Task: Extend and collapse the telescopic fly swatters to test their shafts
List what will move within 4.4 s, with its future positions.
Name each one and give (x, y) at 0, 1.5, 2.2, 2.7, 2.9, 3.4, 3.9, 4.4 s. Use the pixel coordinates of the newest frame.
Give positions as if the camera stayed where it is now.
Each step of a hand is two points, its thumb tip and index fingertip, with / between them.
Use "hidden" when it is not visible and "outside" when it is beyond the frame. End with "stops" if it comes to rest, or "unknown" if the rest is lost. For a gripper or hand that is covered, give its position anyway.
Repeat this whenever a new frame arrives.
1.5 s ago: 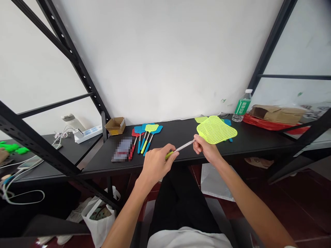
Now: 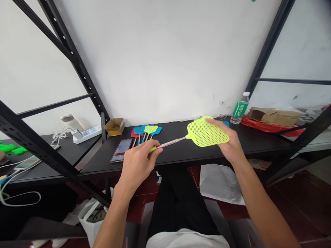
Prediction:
lime-yellow telescopic fly swatter: (188, 136) (201, 141) (207, 148) (206, 146) (199, 146) (195, 144) (193, 145) (193, 144)
left hand: (159, 149)/(158, 149) (175, 153)/(174, 164) (174, 158)/(171, 174) (177, 161)/(172, 160) (173, 156)/(171, 156) (167, 151)/(166, 153) (163, 148)/(160, 159) (156, 144)/(155, 153)
right hand: (208, 136)/(206, 121) (192, 137)/(201, 148) (202, 141)/(215, 157) (197, 135)/(202, 156) (187, 140)/(194, 157) (192, 138)/(195, 148) (190, 140)/(194, 151) (192, 139)/(197, 150)

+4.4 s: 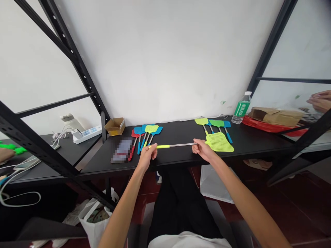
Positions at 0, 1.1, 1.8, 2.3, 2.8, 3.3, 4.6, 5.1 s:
lime-yellow telescopic fly swatter: (194, 144) (197, 143) (197, 143) (197, 143) (197, 143) (197, 142) (199, 151) (200, 152)
left hand: (157, 144)/(156, 153) (165, 148)/(163, 149) (164, 148)/(162, 149) (165, 148)/(162, 149) (165, 147)/(162, 151) (165, 147)/(164, 146) (177, 156)/(178, 165) (175, 157)/(176, 166)
right hand: (194, 139)/(199, 150) (194, 138)/(197, 149) (193, 138)/(197, 149) (193, 138)/(197, 149) (193, 138)/(197, 149) (193, 138)/(197, 149) (186, 149)/(199, 165) (188, 152)/(199, 165)

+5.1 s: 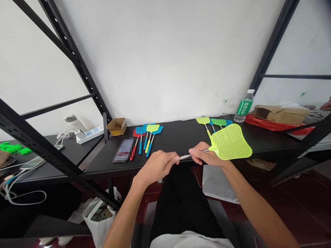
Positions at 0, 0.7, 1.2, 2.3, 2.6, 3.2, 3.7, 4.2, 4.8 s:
lime-yellow telescopic fly swatter: (202, 152) (206, 150) (208, 148) (210, 149) (214, 150) (213, 152) (215, 148) stops
left hand: (177, 157)/(177, 167) (178, 157)/(176, 166) (178, 156)/(174, 165) (188, 160)/(187, 165) (188, 161)/(182, 171) (183, 161)/(181, 172) (180, 157)/(179, 158) (184, 157)/(178, 153) (181, 154)/(177, 157)
right hand: (189, 152)/(201, 165) (194, 149)/(205, 163) (196, 146)/(207, 161) (188, 153)/(199, 168) (190, 155)/(202, 171) (193, 156)/(205, 171) (193, 150)/(199, 167) (195, 144)/(201, 163) (194, 146)/(200, 160)

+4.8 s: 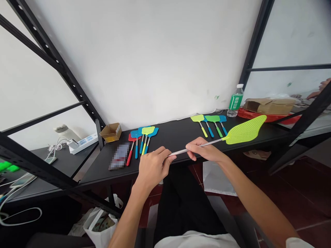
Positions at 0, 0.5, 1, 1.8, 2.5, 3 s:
left hand: (173, 155)/(170, 159) (174, 156)/(173, 159) (169, 156)/(168, 156) (166, 154)/(167, 161) (176, 158)/(177, 156) (178, 158)/(178, 159)
right hand: (185, 146)/(193, 160) (182, 151)/(192, 164) (184, 146)/(193, 160) (183, 151)/(190, 165) (180, 149)/(188, 165) (179, 150)/(186, 167)

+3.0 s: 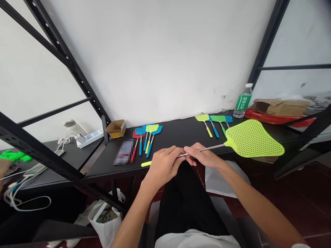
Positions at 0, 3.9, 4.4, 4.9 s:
lime-yellow telescopic fly swatter: (211, 147) (200, 147) stops

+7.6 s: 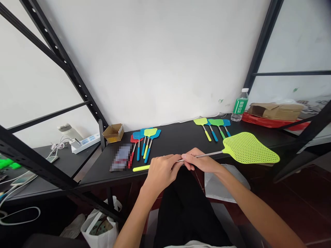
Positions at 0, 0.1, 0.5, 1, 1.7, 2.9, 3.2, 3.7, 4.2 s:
lime-yellow telescopic fly swatter: (207, 155) (207, 154) (202, 151) (206, 153) (216, 154) (187, 158) (188, 158) (207, 155) (196, 151)
left hand: (181, 161)/(181, 165) (180, 161)/(182, 160) (179, 158)/(179, 158) (180, 159)/(180, 159) (178, 160)/(177, 168) (179, 158)/(177, 170) (178, 158)/(175, 173) (174, 152)/(167, 167) (180, 156)/(178, 165)
right hand: (182, 157)/(190, 171) (183, 154)/(189, 170) (185, 147)/(190, 165) (182, 151)/(188, 169) (185, 157)/(188, 171) (181, 153)/(194, 168) (180, 154)/(192, 170) (183, 151)/(184, 168) (186, 146)/(187, 164)

